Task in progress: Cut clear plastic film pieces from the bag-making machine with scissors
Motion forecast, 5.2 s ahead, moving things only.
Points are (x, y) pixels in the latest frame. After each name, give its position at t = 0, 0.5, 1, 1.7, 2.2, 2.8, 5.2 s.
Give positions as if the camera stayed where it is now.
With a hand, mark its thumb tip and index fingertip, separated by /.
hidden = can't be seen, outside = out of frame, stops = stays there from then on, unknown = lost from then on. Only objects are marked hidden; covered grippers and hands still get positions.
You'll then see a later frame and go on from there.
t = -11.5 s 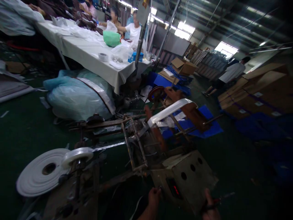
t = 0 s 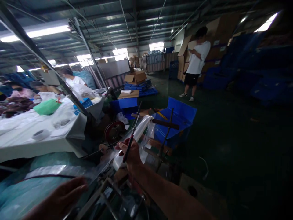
red and black handled scissors: (132, 137) (130, 146) (143, 152) (155, 146) (148, 137) (145, 135) (139, 126)
wound bundle of clear plastic film: (137, 136) (138, 134) (136, 139) hidden hidden (132, 143) (133, 142)
right hand: (120, 143)/(126, 143) (119, 156)/(124, 153) (141, 166)/(147, 162) (150, 148)/(157, 152) (143, 137)/(150, 142) (141, 136)/(151, 140) (140, 129)/(140, 124)

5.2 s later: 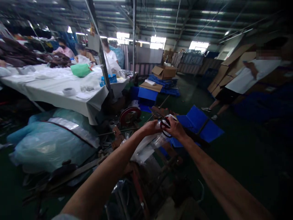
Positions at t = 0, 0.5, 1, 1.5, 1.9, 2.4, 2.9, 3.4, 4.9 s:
red and black handled scissors: (163, 123) (189, 133) (188, 148) (187, 145) (181, 140) (178, 140) (184, 142) (180, 143) (172, 137)
wound bundle of clear plastic film: (150, 136) (159, 128) (158, 129) (157, 129) (156, 129) (153, 130) (153, 131) (153, 130) (150, 134)
right hand: (163, 126)/(165, 121) (184, 130)/(183, 133) (181, 144)/(182, 150) (179, 142)/(183, 149) (176, 139)/(180, 147) (174, 141)/(178, 148) (181, 143)/(184, 153) (176, 142)/(180, 152) (167, 139)/(173, 144)

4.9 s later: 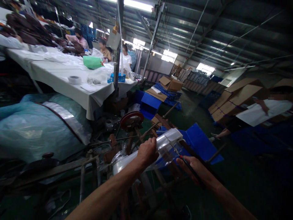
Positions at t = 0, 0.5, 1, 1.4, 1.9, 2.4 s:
red and black handled scissors: (181, 158) (181, 151) (190, 163) (189, 167) (187, 167) (186, 165)
right hand: (175, 159)/(180, 166) (174, 150)/(178, 161) (186, 161)/(188, 173) (184, 167)/(188, 179) (184, 168)/(188, 177) (180, 165)/(185, 175)

